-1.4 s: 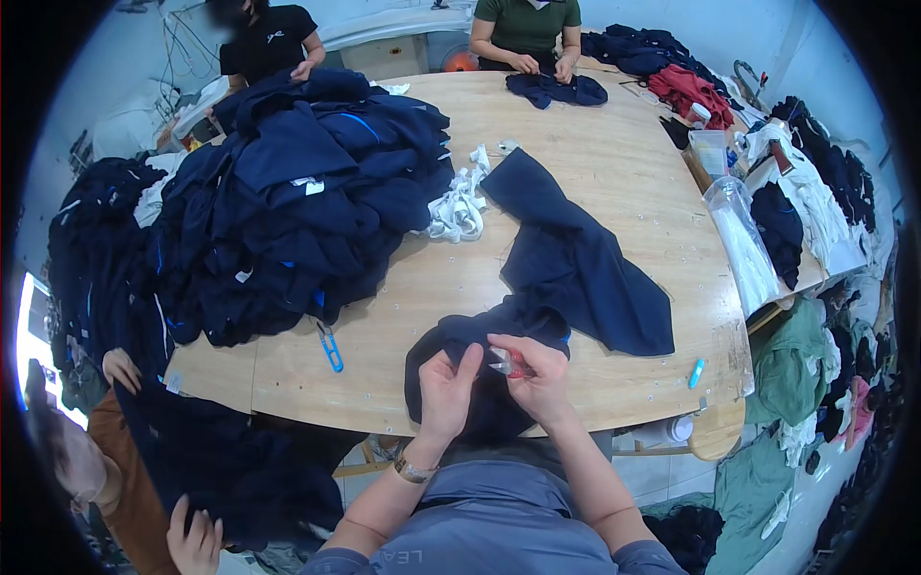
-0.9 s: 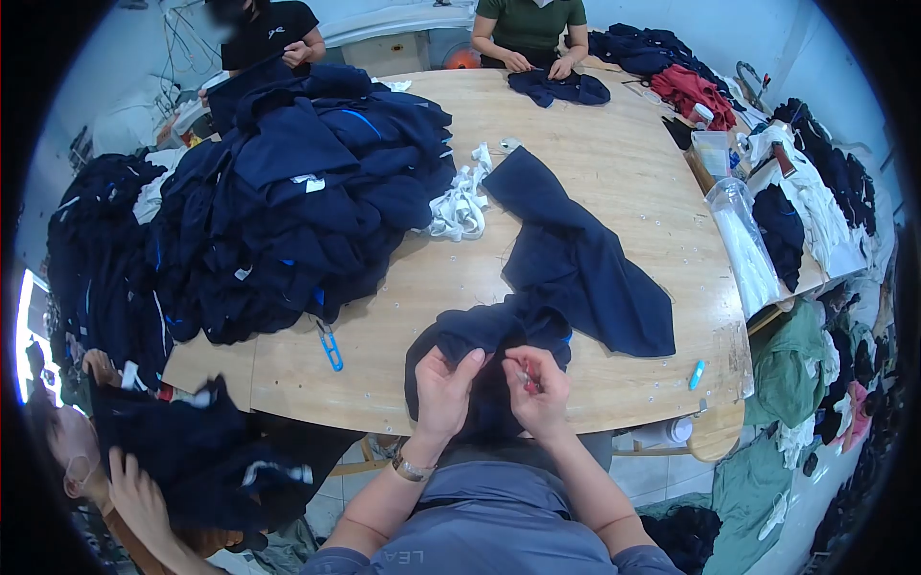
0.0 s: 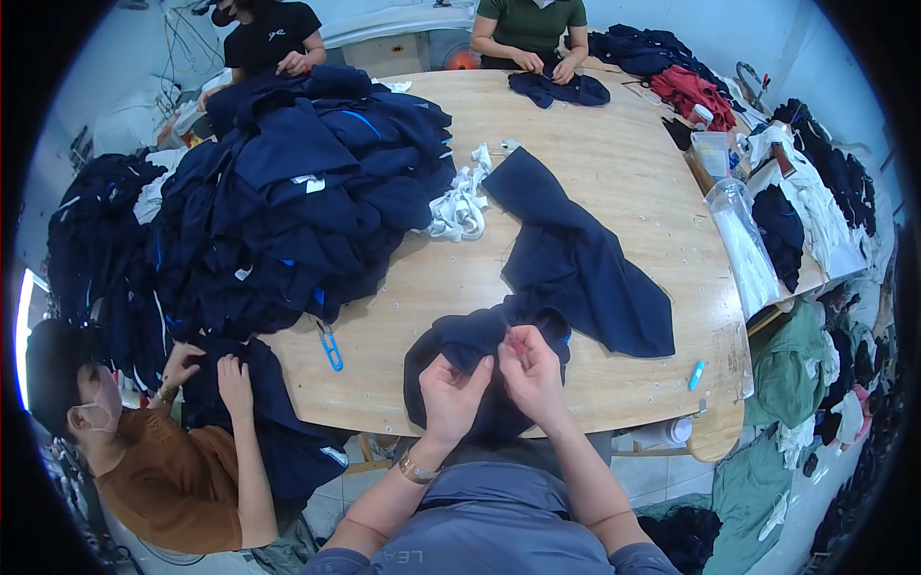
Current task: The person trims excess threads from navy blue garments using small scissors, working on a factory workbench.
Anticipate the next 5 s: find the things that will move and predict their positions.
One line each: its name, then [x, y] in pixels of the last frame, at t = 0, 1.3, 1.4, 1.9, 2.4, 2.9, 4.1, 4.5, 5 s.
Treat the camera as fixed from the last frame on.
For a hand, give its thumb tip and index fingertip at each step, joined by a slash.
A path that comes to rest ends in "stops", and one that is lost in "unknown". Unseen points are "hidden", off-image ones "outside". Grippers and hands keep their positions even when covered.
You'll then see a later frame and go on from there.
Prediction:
red thread snips: [518, 349] [506, 354] [505, 354] [506, 354] [509, 353] [511, 334] [502, 395] [522, 349] [520, 351]
left hand: [488, 360]/[488, 345] [480, 357]/[481, 347] [480, 358]/[481, 348] [482, 359]/[486, 350] [481, 359]/[483, 351] [478, 357]/[479, 339] [454, 330]/[477, 331] [455, 335]/[475, 331] [455, 340]/[479, 340]
right hand: [502, 344]/[503, 343] [490, 367]/[515, 361] [489, 366]/[514, 362] [490, 365]/[516, 361] [493, 363]/[517, 361] [497, 345]/[511, 331] [493, 382]/[495, 371] [503, 360]/[530, 356] [502, 362]/[532, 359]

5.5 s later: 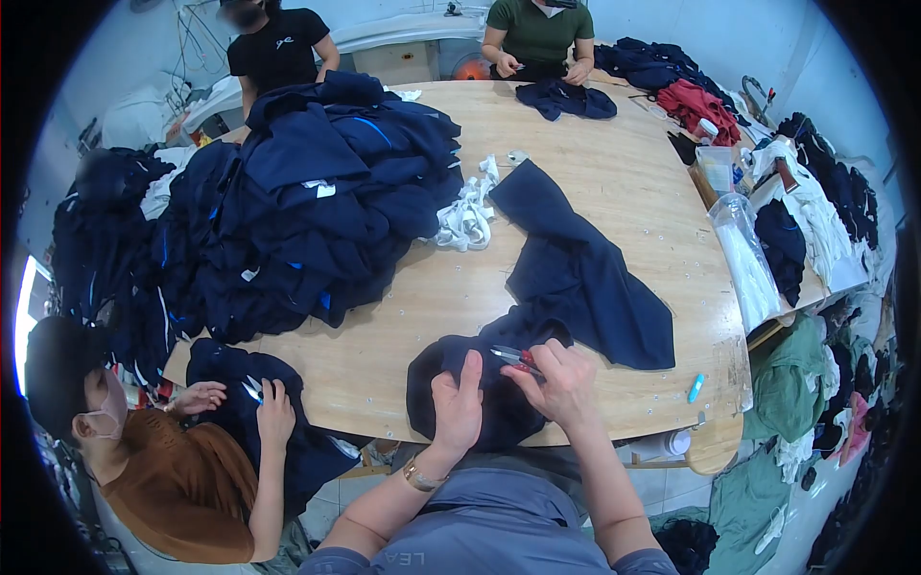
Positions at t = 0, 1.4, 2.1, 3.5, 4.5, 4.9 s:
red thread snips: [520, 358] [540, 339] [556, 334] [552, 345] [546, 356] [524, 363]
left hand: [468, 356]/[484, 362] [463, 351]/[472, 366] [464, 344]/[493, 341] stops
right hand: [503, 371]/[536, 366] [523, 342]/[527, 345] [534, 341]/[526, 340] [533, 347]/[533, 357] [528, 361]/[529, 366] [506, 370]/[530, 365]

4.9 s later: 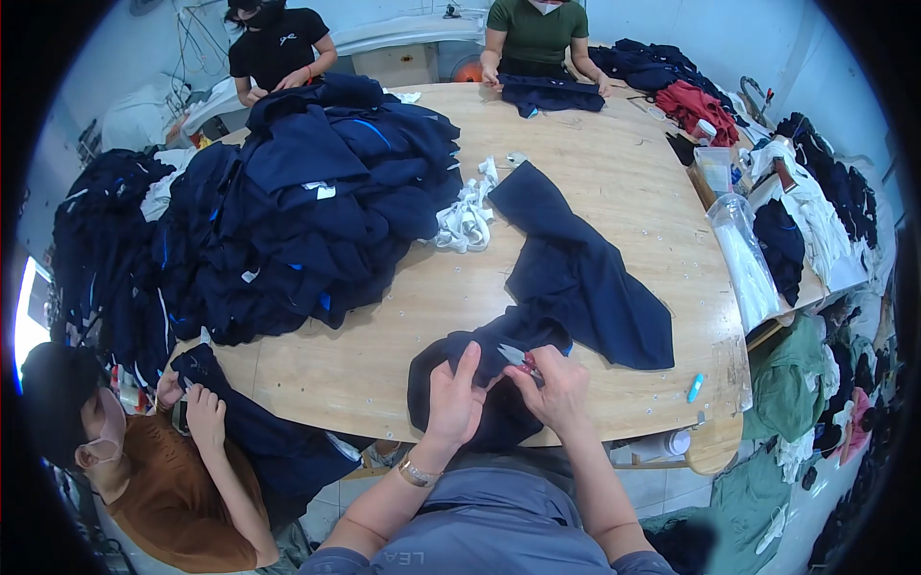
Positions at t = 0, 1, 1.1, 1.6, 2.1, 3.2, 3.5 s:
red thread snips: [524, 362] [528, 357] [525, 357] [532, 357] [539, 357] [545, 330] [520, 350]
left hand: [467, 346]/[490, 345] [468, 351]/[486, 353] [474, 347]/[486, 356] [468, 355]/[487, 353] [476, 352]/[479, 375] [458, 352]/[482, 384] [477, 357]/[490, 389]

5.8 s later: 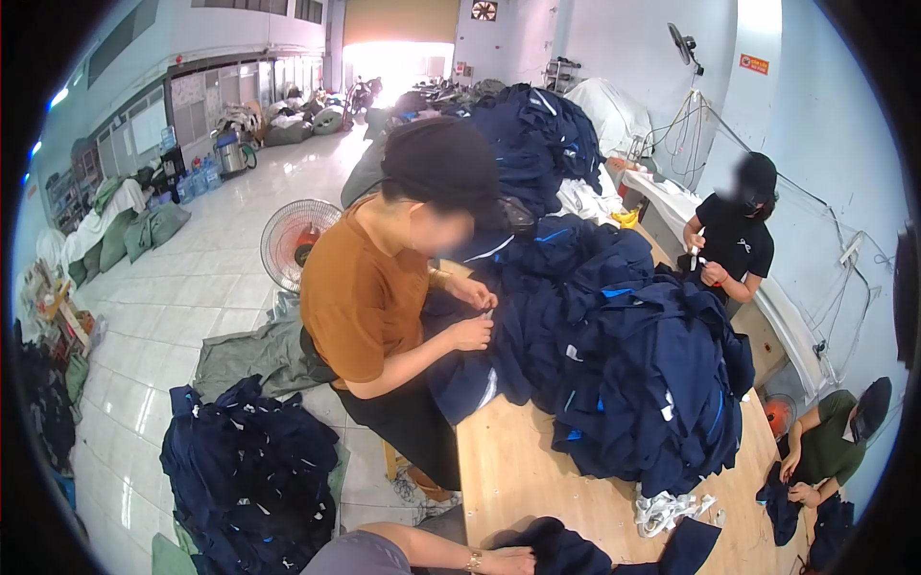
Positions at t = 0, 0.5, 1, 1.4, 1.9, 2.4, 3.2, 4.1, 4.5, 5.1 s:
navy blue garment: hidden [543, 544] [563, 554] [566, 569] [544, 553] [542, 548] [548, 570] [563, 572] outside outside
red thread snips: hidden [569, 558] [649, 561] [640, 568] outside outside outside outside outside outside

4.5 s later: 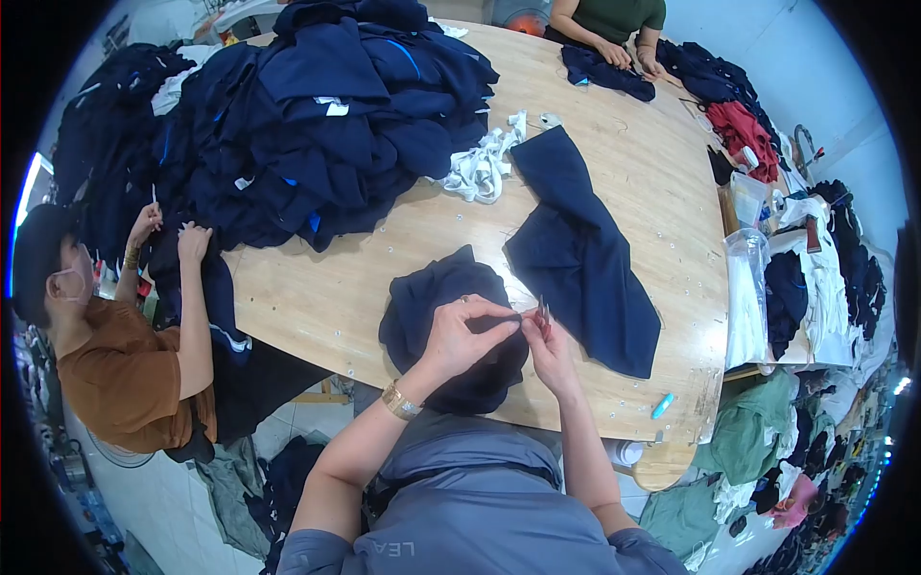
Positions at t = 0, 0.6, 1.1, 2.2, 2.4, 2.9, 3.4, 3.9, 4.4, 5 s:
navy blue garment: [452, 328] [472, 336] [466, 334] [437, 312] [439, 312] [439, 319] [419, 335] [422, 334] [437, 316] [439, 316]
red thread snips: [544, 319] [564, 337] [580, 335] [476, 349] [475, 363] [467, 369] [482, 347] [498, 321] [528, 349] [523, 355]
left hand: [509, 326]/[509, 315] [423, 233]/[428, 249] [423, 359]/[443, 404] [402, 336]/[419, 317] [406, 333]/[424, 319] [434, 347]/[446, 340] [453, 353]/[467, 347] [458, 344]/[465, 335] [443, 320]/[463, 312] [458, 334]/[466, 333]
right hand: [524, 321]/[518, 324] [543, 342]/[536, 342] [563, 336]/[560, 331] [456, 353]/[461, 342] [454, 366]/[462, 354] [451, 371]/[453, 349] [463, 355]/[461, 349] [478, 340]/[481, 331] [502, 346]/[503, 336] [487, 356]/[493, 347]

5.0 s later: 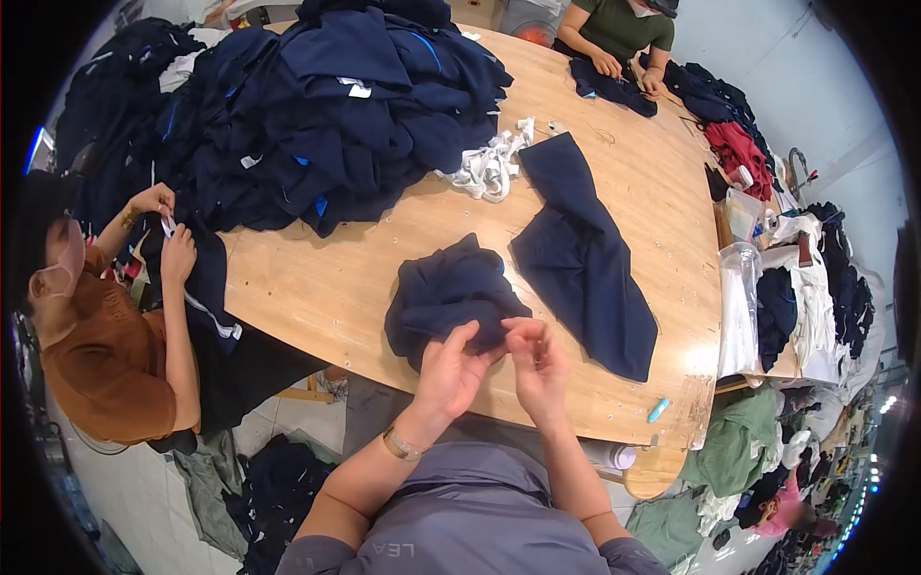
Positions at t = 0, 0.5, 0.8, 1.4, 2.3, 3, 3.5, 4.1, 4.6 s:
red thread snips: [538, 345] [522, 363] [531, 359] [507, 358] [544, 339] [546, 325] [530, 351] [512, 360] [570, 332]
left hand: [474, 321]/[482, 321] [474, 326]/[484, 321] [466, 318]/[482, 315] [464, 319]/[489, 316] [465, 318]/[487, 315] [456, 311]/[479, 305] [475, 325]/[479, 302] [484, 328]/[491, 306] [497, 339]/[497, 309]
right hand: [502, 346]/[508, 337] [499, 352]/[501, 350] [510, 370]/[526, 361] [498, 369]/[524, 361] [520, 350]/[536, 344] [523, 330]/[522, 320] [509, 354]/[522, 352] [498, 373]/[519, 363] [544, 338]/[557, 344]

